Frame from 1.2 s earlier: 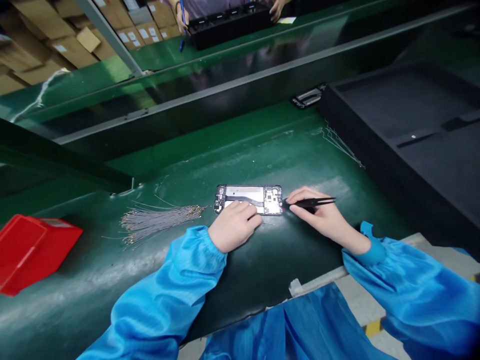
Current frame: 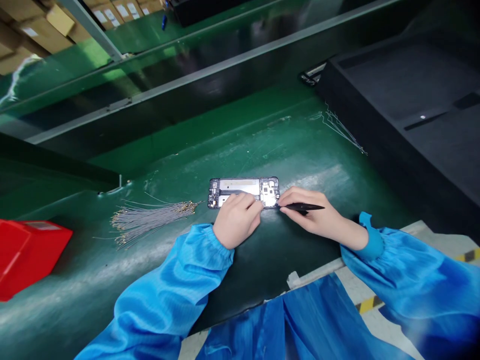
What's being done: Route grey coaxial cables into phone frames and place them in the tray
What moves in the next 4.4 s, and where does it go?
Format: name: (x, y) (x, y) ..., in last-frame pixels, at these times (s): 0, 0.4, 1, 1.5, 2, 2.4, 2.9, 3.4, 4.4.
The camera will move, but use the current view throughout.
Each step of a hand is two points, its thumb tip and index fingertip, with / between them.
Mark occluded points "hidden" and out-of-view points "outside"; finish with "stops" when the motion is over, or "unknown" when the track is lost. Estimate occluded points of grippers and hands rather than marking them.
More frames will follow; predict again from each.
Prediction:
black tweezers: (301, 207) (294, 185) (280, 194) (271, 189) (273, 187) (270, 187) (268, 186) (267, 188) (260, 189)
black and silver phone frame: (244, 193) (244, 196) (243, 194) (242, 193) (238, 193) (237, 192) (235, 195) stops
left hand: (260, 210)/(256, 212) (257, 205)/(260, 205) (259, 211)/(271, 208) (260, 213)/(270, 209) (249, 207)/(263, 208) (249, 207)/(263, 209) (249, 208)/(259, 210) (248, 206)/(256, 208) (249, 207)/(254, 210)
right hand: (285, 210)/(280, 210) (281, 190)/(273, 187) (278, 202)/(266, 192) (274, 202)/(263, 189) (274, 201)/(265, 187) (271, 202)/(262, 186) (264, 203)/(260, 184) (260, 202)/(258, 189) (260, 201)/(254, 187)

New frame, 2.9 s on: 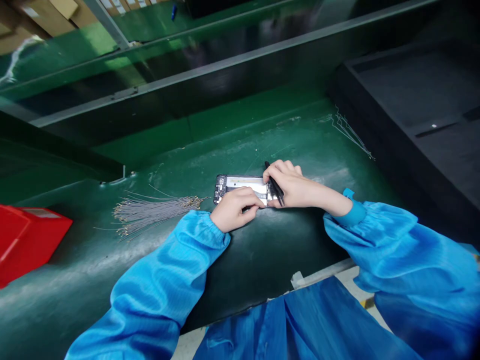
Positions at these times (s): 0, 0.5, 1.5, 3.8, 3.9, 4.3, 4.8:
black and silver phone frame: (248, 192) (248, 194) (245, 192) (308, 45) stops
black and silver phone frame: hidden hidden hidden (424, 93) (424, 93) (424, 93) (409, 92)

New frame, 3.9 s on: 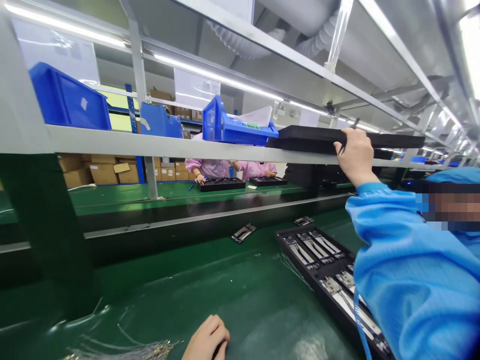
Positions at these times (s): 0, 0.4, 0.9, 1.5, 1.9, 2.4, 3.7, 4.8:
black tweezers: hidden hidden hidden (284, 276) (263, 329) (239, 330) (239, 307) (237, 326)
black and silver phone frame: (300, 251) (300, 251) (300, 248) (269, 268) (251, 292) (246, 291) (245, 301) (244, 301)
right hand: (336, 144)/(342, 134) (307, 251)/(309, 250) (309, 252)/(309, 250) (285, 270)/(281, 267) (263, 335)/(259, 333) (235, 343)/(232, 337) (231, 321)/(230, 317) (231, 329)/(227, 331)

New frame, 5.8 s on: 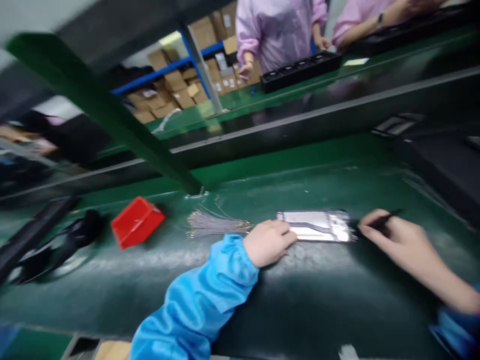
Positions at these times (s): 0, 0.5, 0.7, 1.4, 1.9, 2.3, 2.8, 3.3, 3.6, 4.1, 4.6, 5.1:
black tweezers: (381, 220) (373, 241) (372, 241) (367, 257) (348, 241) (345, 243) (339, 241) (337, 241) (339, 239) (332, 236) (325, 231) (321, 232)
black and silver phone frame: (316, 226) (305, 225) (306, 226) (306, 225) (306, 227) (305, 225) (305, 223) (306, 224) (305, 224) (302, 223) stops
left hand: (289, 252)/(293, 239) (316, 247)/(312, 249) (320, 248)/(315, 250) (319, 247)/(315, 251) (320, 239)/(318, 241) (318, 241)/(324, 242) (318, 251)/(326, 252) (316, 250)/(324, 250) (306, 244)/(318, 247) (307, 245)/(317, 248) (308, 242)/(313, 247) (308, 245)/(313, 252)
right hand: (358, 226)/(360, 228) (351, 246)/(347, 243) (349, 246)/(346, 243) (348, 257)/(342, 254) (337, 239)/(335, 235) (336, 245)/(335, 240) (335, 243)/(332, 236) (336, 243)/(332, 236) (331, 246)/(332, 234) (329, 243)/(327, 231) (318, 242)/(321, 228) (316, 241)/(317, 229)

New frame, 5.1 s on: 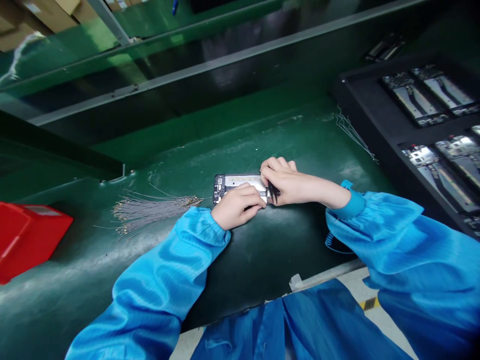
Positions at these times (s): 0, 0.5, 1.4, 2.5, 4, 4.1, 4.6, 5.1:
black and silver phone frame: (247, 190) (246, 189) (249, 190) (281, 73) stops
black and silver phone frame: (414, 99) (414, 99) (414, 99) (417, 84) (281, 193) stops
left hand: (261, 205)/(266, 209) (258, 203)/(262, 204) (255, 204)/(258, 200) (192, 191)/(199, 197) (241, 197)/(242, 200) stops
right hand: (268, 199)/(269, 187) (265, 198)/(270, 187) (265, 197)/(266, 187) (406, 110)/(403, 106) (257, 180)/(265, 175) (258, 184)/(258, 179) (255, 193)/(252, 191) (255, 193)/(252, 192)

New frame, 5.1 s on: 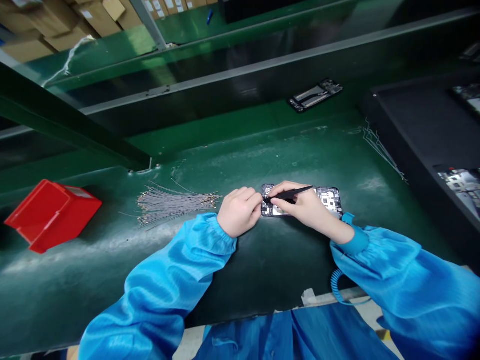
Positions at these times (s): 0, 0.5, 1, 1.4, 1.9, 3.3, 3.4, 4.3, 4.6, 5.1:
black tweezers: (289, 193) (289, 193) (284, 205) (365, 185) (342, 217) (339, 236) (336, 227) (315, 215) (307, 213) (310, 215)
black and silver phone frame: (301, 201) (301, 201) (303, 203) (303, 203) (274, 202) stops
left hand: (260, 203)/(258, 206) (260, 203)/(258, 206) (259, 203)/(257, 206) (269, 218)/(269, 220) (288, 223)/(284, 225) (288, 224)/(284, 225) (287, 223)/(285, 224) (283, 227)/(296, 226) (284, 227)/(295, 225) (278, 220)/(289, 222)
right hand: (273, 200)/(270, 199) (273, 200)/(270, 198) (270, 205)/(265, 208) (345, 189)/(345, 188) (319, 221)/(314, 220) (316, 232)/(309, 232) (316, 229)/(309, 227) (308, 217)/(309, 214) (303, 215)/(303, 210) (300, 217)/(305, 209)

